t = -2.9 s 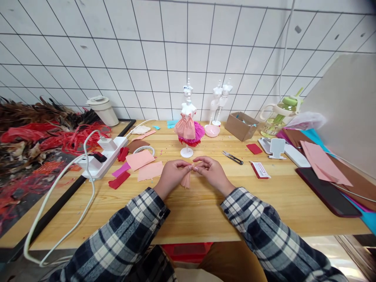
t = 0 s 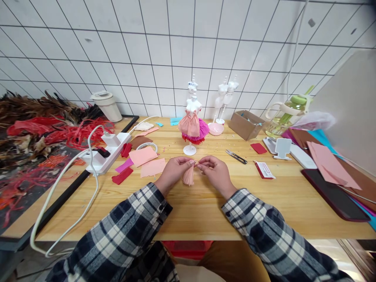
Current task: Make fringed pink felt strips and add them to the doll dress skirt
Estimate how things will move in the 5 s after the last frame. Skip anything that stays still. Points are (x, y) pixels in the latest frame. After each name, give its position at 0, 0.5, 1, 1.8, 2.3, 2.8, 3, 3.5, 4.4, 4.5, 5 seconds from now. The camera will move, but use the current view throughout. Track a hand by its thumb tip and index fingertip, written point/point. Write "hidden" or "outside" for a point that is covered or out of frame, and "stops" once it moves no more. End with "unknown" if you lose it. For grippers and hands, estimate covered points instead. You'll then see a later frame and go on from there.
pleated pink felt strip: (189, 175) (189, 185) (187, 176) (189, 182) (186, 179) (184, 181) (182, 184) (183, 177) (196, 175) (196, 176) (197, 181)
left hand: (196, 162)/(195, 164) (198, 176)/(199, 179) (193, 165)/(195, 166) (199, 170)/(198, 174) (198, 170)/(197, 175) (196, 172)/(195, 176) (196, 178)/(197, 180) (191, 166)/(196, 168) (199, 177)/(197, 181) (200, 178)/(198, 180) (198, 183)/(197, 183)
right hand: (197, 165)/(200, 164) (199, 175)/(196, 172) (200, 171)/(192, 164) (198, 169)/(196, 168) (198, 170)/(197, 168) (200, 174)/(194, 173) (198, 175)/(195, 177) (199, 171)/(197, 168) (197, 173)/(193, 171) (198, 174)/(192, 174) (198, 180)/(197, 180)

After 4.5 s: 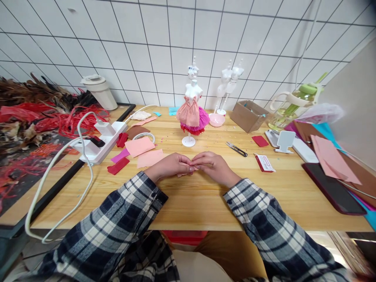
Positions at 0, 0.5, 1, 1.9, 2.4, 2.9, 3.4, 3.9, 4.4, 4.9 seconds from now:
pleated pink felt strip: (193, 168) (195, 173) (195, 168) (193, 174) (192, 171) (195, 165) (192, 164) (196, 167) (197, 171) (197, 161)
left hand: (197, 170)/(196, 172) (195, 175)/(195, 175) (195, 169)/(194, 171) (197, 163)/(196, 160) (197, 160)/(195, 159) (191, 156)/(194, 152) (189, 151)/(189, 153) (198, 162)/(197, 153) (200, 168)/(201, 158) (201, 169)/(199, 157)
right hand: (195, 166)/(190, 166) (196, 172)/(194, 172) (199, 169)/(197, 169) (201, 161)/(197, 159) (196, 163)/(195, 156) (196, 163)/(197, 163) (201, 164)/(195, 166) (197, 161)/(198, 159) (199, 162)/(195, 159) (202, 155)/(201, 155)

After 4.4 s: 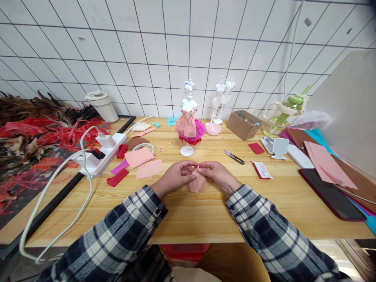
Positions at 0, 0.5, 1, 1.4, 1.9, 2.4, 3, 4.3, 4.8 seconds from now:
pleated pink felt strip: (196, 181) (196, 171) (198, 170) (197, 169) (199, 169) (201, 168) (204, 138) (200, 134) (200, 135)
mini mannequin with layered pink skirt: (188, 127) (188, 127) (188, 127) (188, 127) (188, 127) (188, 127) (189, 131) (196, 137) (196, 138)
left hand: (198, 178)/(199, 168) (200, 179)/(197, 166) (197, 176)/(193, 172) (200, 181)/(198, 171) (197, 171)/(194, 172) (187, 161)/(184, 161) (190, 148)/(188, 150) (195, 157)/(195, 159) (195, 158)/(195, 161)
right hand: (198, 172)/(194, 169) (201, 164)/(199, 164) (203, 162)/(201, 162) (205, 160)/(202, 159) (205, 159)/(203, 158) (207, 158)/(204, 156) (212, 127)/(211, 127) (205, 120)/(207, 120) (205, 122)/(206, 116)

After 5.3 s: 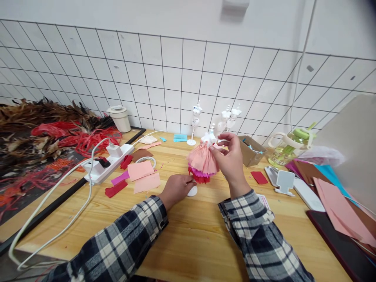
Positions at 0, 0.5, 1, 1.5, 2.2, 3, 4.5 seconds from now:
mini mannequin with layered pink skirt: (202, 160) (197, 157) (188, 152) (189, 152) (187, 151) (187, 151) (184, 153)
left hand: (194, 183)/(192, 186) (195, 182)/(194, 186) (193, 177)/(192, 179) (192, 177)/(191, 178) (190, 176)/(190, 174) (190, 176)/(188, 176) (185, 172)/(181, 174)
right hand: (211, 147)/(218, 136) (209, 150)/(204, 145) (195, 159)/(198, 151) (204, 154)/(202, 153) (196, 159)/(197, 149) (197, 158)/(194, 155) (201, 150)/(202, 152)

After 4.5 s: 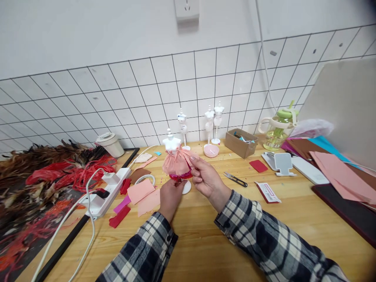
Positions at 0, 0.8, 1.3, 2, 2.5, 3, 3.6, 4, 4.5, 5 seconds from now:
mini mannequin with layered pink skirt: (177, 164) (173, 161) (179, 161) (178, 160) (187, 161) (192, 163) (193, 162) (191, 161) (193, 164) (196, 164)
left hand: (185, 181)/(182, 184) (185, 180)/(183, 180) (187, 183)/(188, 185) (184, 181)/(187, 182) (188, 184)/(190, 187) (190, 184)/(191, 187) (192, 185)/(191, 188) (189, 183)/(190, 185) (188, 184)/(189, 187) (193, 187)/(194, 191)

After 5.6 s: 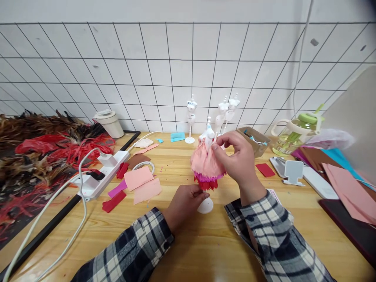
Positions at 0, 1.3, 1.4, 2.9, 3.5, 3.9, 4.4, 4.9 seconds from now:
mini mannequin with layered pink skirt: (207, 162) (210, 162) (210, 162) (213, 163) (206, 160) (200, 158) (192, 153) (185, 155)
left hand: (207, 194)/(203, 200) (205, 193)/(201, 200) (205, 193)/(201, 199) (204, 195)/(199, 201) (201, 190)/(195, 198) (198, 186)/(195, 192) (192, 170)/(192, 173) (188, 169)/(187, 172)
right hand: (217, 146)/(218, 149) (219, 145)/(221, 148) (220, 145)/(221, 148) (221, 148)/(213, 144) (221, 156)/(208, 156) (213, 162)/(201, 161) (211, 200)/(203, 197) (208, 151)/(202, 158)

